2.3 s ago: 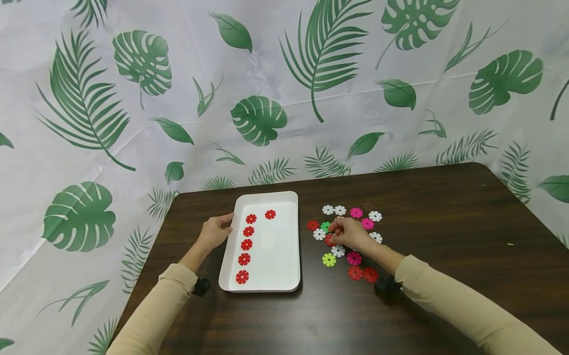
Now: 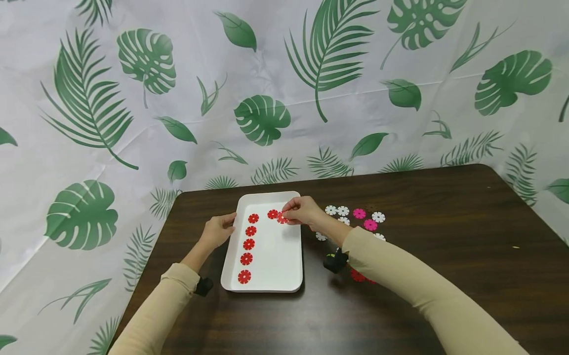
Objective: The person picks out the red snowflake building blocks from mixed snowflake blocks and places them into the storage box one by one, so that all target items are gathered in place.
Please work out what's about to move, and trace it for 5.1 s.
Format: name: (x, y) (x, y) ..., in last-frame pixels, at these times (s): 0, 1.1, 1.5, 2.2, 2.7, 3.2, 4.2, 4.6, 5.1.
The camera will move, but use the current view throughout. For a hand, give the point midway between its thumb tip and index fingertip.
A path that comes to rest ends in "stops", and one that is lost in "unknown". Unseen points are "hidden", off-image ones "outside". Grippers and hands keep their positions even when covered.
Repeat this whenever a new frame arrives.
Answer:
red snowflake block: (283, 218) (272, 224) stops
right hand: (286, 214) (275, 222) (276, 222) (277, 221) (275, 219) (284, 211) (314, 215) (316, 219) (315, 223)

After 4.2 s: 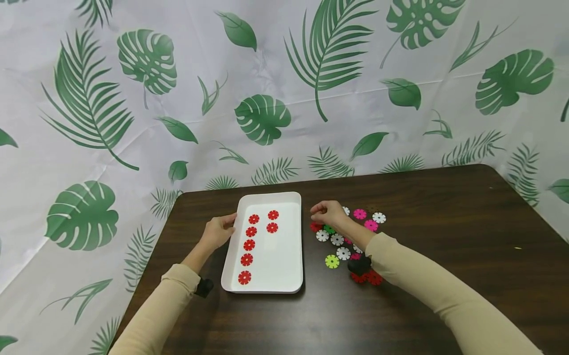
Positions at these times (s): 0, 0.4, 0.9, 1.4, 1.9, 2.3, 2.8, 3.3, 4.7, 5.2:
red snowflake block: (316, 227) (316, 227) (315, 225) (315, 225) (316, 225) (317, 225) (318, 225) (317, 221) (269, 234) (269, 240)
right hand: (315, 215) (316, 219) (316, 223) (317, 225) (317, 225) (320, 223) (320, 222) (319, 216) (273, 230) (271, 235)

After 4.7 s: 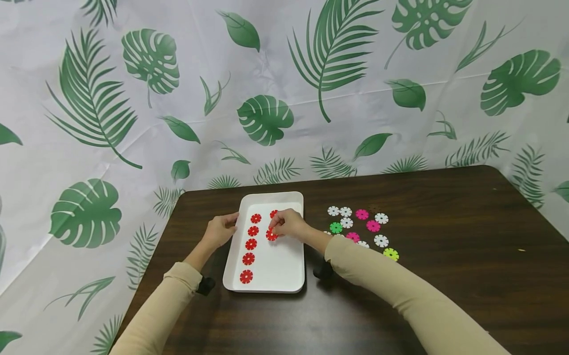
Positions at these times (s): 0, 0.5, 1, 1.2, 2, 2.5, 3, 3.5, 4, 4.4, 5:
right hand: (275, 230) (274, 235) (274, 235) (274, 235) (274, 233) (272, 232) (276, 229) (294, 223) (318, 226) (330, 231) (345, 237)

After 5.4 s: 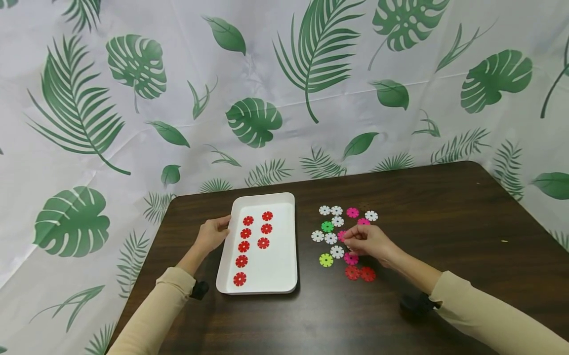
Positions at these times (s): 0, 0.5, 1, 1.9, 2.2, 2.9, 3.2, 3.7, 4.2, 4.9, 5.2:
red snowflake block: (367, 274) (367, 274) (367, 274) (367, 272) (367, 272) (366, 271) (356, 260) (332, 248) (301, 242) (265, 244) (261, 253)
right hand: (347, 240) (361, 248) (366, 260) (367, 272) (368, 272) (367, 267) (357, 257) (334, 246) (303, 239) (268, 243) (264, 250)

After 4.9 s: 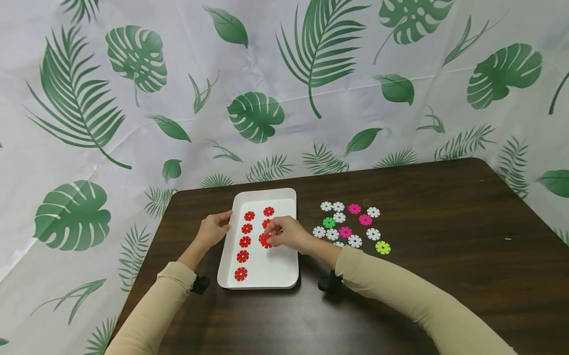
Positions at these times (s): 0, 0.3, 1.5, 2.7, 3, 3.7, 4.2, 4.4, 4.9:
red snowflake block: (267, 241) (262, 250) stops
right hand: (270, 239) (265, 246) (263, 249) (264, 246) (264, 243) (272, 235) (288, 233) (300, 232) (324, 237)

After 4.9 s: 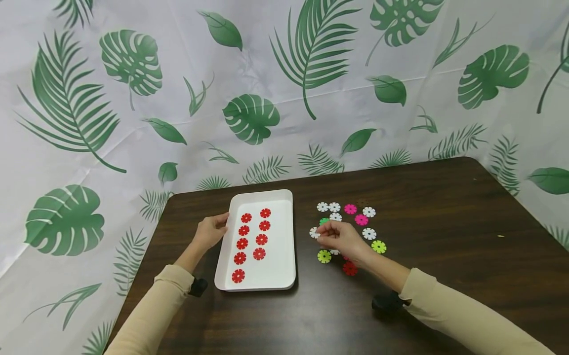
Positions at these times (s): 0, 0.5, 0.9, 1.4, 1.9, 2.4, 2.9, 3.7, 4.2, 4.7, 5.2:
red snowflake block: (349, 268) (349, 268) (349, 268) (350, 268) (350, 268) (350, 268) (351, 269) (349, 271) (328, 263) (304, 257) (280, 253)
right hand: (321, 237) (341, 246) (347, 255) (350, 264) (351, 268) (351, 269) (352, 270) (350, 268) (329, 260) (305, 254) (282, 251)

